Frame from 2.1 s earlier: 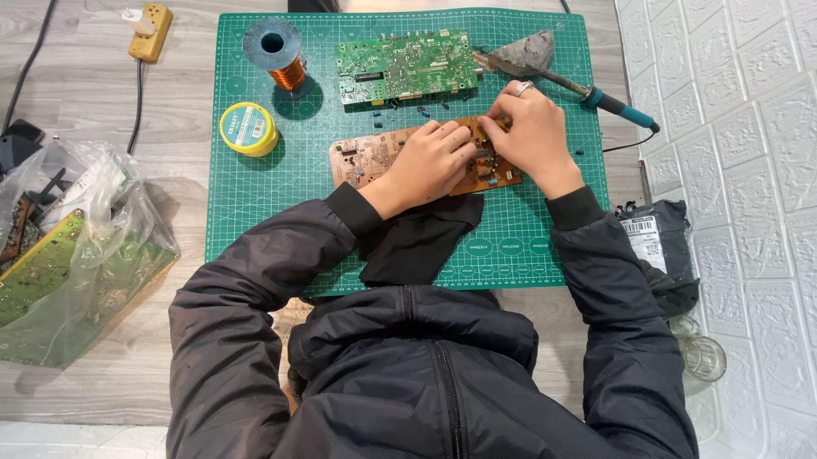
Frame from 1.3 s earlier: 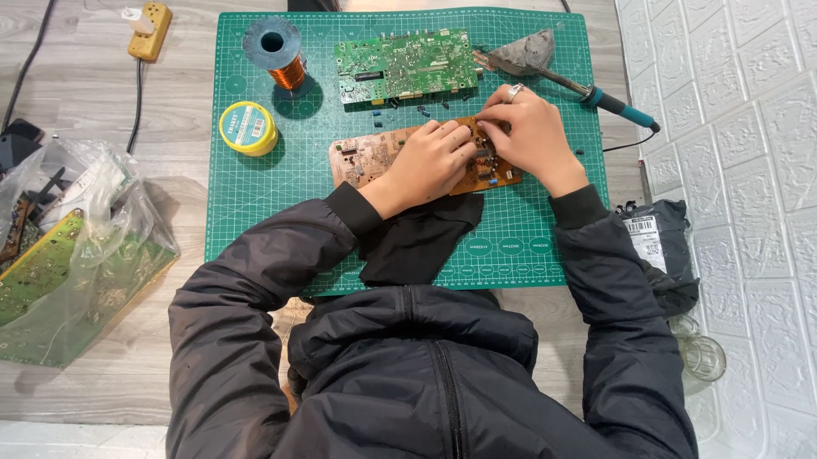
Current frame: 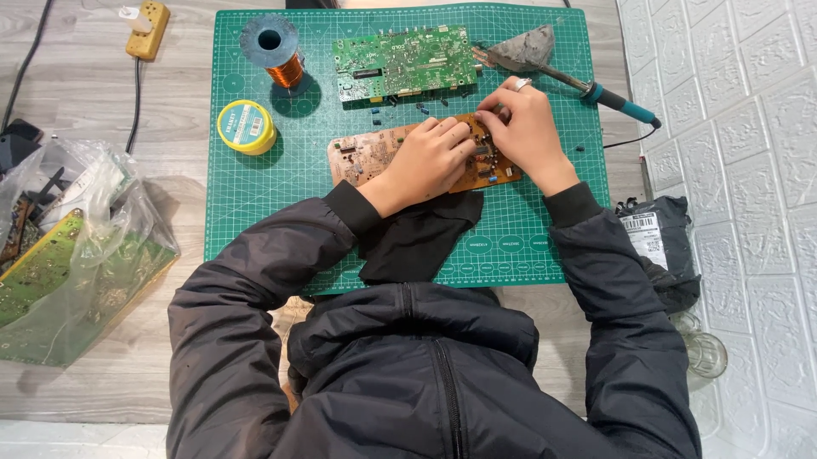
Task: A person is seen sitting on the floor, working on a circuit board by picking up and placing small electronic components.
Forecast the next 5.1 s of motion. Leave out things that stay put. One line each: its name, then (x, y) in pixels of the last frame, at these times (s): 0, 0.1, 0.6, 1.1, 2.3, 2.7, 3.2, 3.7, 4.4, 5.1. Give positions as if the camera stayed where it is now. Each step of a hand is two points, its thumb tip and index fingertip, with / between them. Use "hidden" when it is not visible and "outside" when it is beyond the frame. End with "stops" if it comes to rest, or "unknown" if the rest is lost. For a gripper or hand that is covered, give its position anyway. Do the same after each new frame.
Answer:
orange-brown circuit board: (424, 157) (424, 157) (423, 157) (423, 156) (424, 156) (424, 156) (423, 156) (424, 155) (429, 174) (425, 180)
left hand: (466, 154)/(465, 146) (465, 154)/(465, 146) (465, 153)/(465, 146) (465, 155)/(466, 145) (465, 155)/(466, 146) (465, 155)/(466, 145) (466, 153)/(467, 144) (467, 153)/(467, 144) (470, 167)/(466, 168) (465, 173)/(463, 173)
right hand: (481, 113)/(483, 113) (482, 113)/(484, 114) (485, 112)/(486, 113) (485, 107)/(485, 106) (488, 122)/(490, 117) (483, 120)/(491, 118) (482, 121)/(491, 122) (481, 120)/(487, 120) (480, 135)/(487, 137) (476, 140)/(479, 135)

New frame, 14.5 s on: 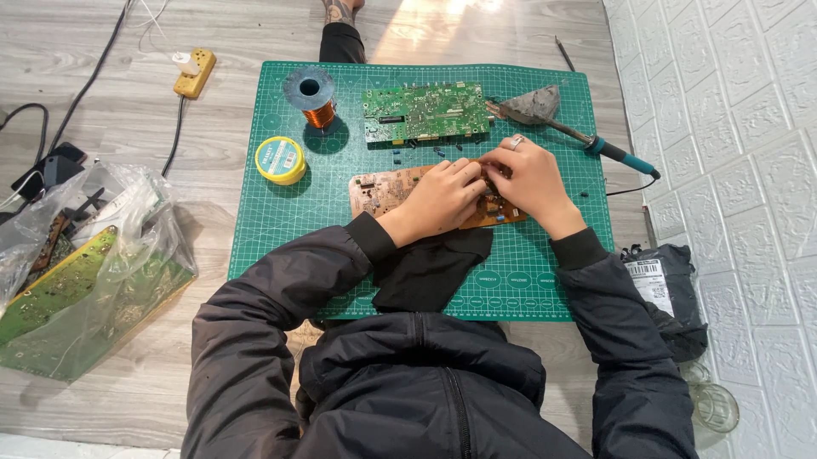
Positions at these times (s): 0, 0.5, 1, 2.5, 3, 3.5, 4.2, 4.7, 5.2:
right hand: (487, 165)/(485, 162) (493, 167)/(488, 160) (491, 161)/(488, 158) (484, 160)/(498, 163) (490, 163)/(495, 161) (490, 160)/(502, 168) (496, 156)/(510, 174) (493, 163)/(507, 177) (496, 165)/(503, 168)

